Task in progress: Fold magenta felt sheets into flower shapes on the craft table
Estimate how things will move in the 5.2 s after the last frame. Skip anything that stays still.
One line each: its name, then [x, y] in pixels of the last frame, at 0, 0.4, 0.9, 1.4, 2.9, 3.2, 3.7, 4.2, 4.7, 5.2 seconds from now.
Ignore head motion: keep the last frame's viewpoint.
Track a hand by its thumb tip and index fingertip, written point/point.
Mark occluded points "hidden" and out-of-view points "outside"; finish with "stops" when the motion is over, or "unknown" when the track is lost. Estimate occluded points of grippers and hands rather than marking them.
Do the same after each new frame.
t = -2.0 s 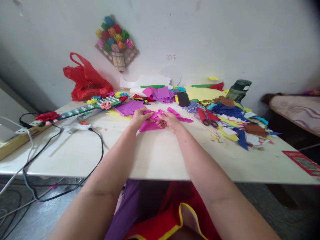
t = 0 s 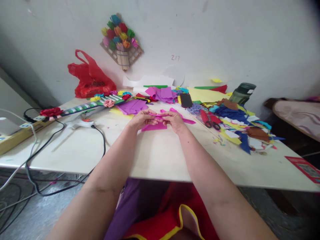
left hand: [154, 118]/[155, 114] [154, 117]/[156, 114] [151, 112]/[156, 115] [153, 118]/[156, 116] [159, 121]/[156, 123] stops
right hand: [162, 118]/[160, 115] [164, 118]/[161, 115] [165, 118]/[161, 116] [161, 113]/[162, 117] [159, 121]/[155, 118] [158, 120]/[155, 117] [161, 111]/[163, 117] [157, 115]/[161, 118] [162, 111]/[163, 116] [163, 109]/[164, 116]

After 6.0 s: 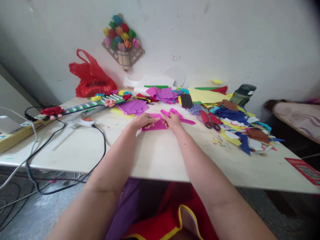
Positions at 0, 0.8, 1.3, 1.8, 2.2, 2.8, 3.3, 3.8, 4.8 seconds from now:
left hand: [161, 121]/[152, 124] [157, 113]/[150, 121] [162, 122]/[154, 124] [161, 123]/[156, 123] [160, 124]/[156, 125] [160, 120]/[154, 122] [159, 118]/[155, 119] [159, 118]/[157, 118] [157, 114]/[157, 117]
right hand: [161, 114]/[164, 119] [164, 113]/[167, 117] [158, 117]/[160, 122] [157, 116]/[162, 121] [157, 121]/[159, 124] [159, 117]/[160, 120] [159, 116]/[159, 118] [158, 116]/[158, 116] [162, 115]/[161, 114]

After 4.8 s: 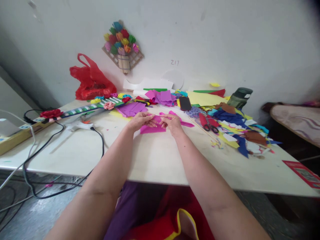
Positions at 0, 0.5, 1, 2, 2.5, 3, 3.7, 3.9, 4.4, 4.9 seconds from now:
magenta sheet folded into a narrow strip: [157, 119] [156, 117] [157, 116] [154, 118] [154, 118] [154, 119] [163, 122] [163, 121] [167, 121] [185, 113]
left hand: [155, 117]/[156, 120] [156, 119]/[154, 119] [154, 117]/[155, 116] [155, 121]/[153, 119] [153, 119]/[153, 119] [156, 122]/[154, 123] [161, 121]/[158, 124] [161, 122]/[158, 125] [166, 121]/[163, 124] [158, 117]/[156, 116]
right hand: [160, 118]/[160, 117] [158, 118]/[157, 117] [159, 116]/[157, 115] [158, 118]/[157, 117] [156, 118]/[155, 117] [156, 118]/[154, 118] [165, 123]/[166, 123] [166, 125]/[166, 125] [166, 124]/[167, 123] [186, 118]/[183, 114]

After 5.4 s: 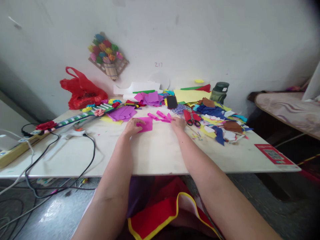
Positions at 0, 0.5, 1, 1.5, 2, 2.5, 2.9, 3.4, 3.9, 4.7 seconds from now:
square magenta sheet: [144, 124] [144, 124] [144, 124] [145, 123] [145, 124] [145, 119] [146, 118] [149, 120] [147, 128] [148, 136]
left hand: [140, 128]/[145, 125] [142, 130]/[145, 129] [143, 129]/[145, 129] [142, 127]/[144, 127] [142, 127]/[144, 127] [141, 120]/[132, 108] [138, 117]/[138, 116] [144, 117]/[143, 118] [147, 122]/[145, 122] [149, 128]/[147, 129]
right hand: [173, 121]/[170, 119] [171, 120]/[169, 118] [165, 123]/[163, 119] [154, 130]/[150, 128] [152, 131]/[149, 129] [155, 123]/[153, 115] [157, 121]/[155, 116] [159, 120]/[158, 119] [157, 123]/[159, 125] [155, 128]/[156, 128]

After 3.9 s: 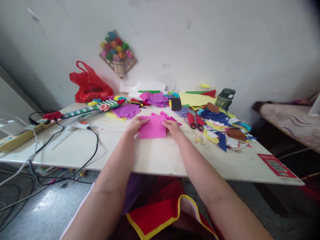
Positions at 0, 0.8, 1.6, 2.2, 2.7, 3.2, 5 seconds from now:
square magenta sheet: [152, 127] [153, 134] [153, 134] [154, 134] [154, 135] stops
left hand: [151, 121]/[149, 121] [153, 127]/[151, 128] [154, 127]/[150, 127] [152, 125]/[153, 122] [152, 125]/[153, 123] [153, 125]/[153, 123] [157, 127]/[152, 129]

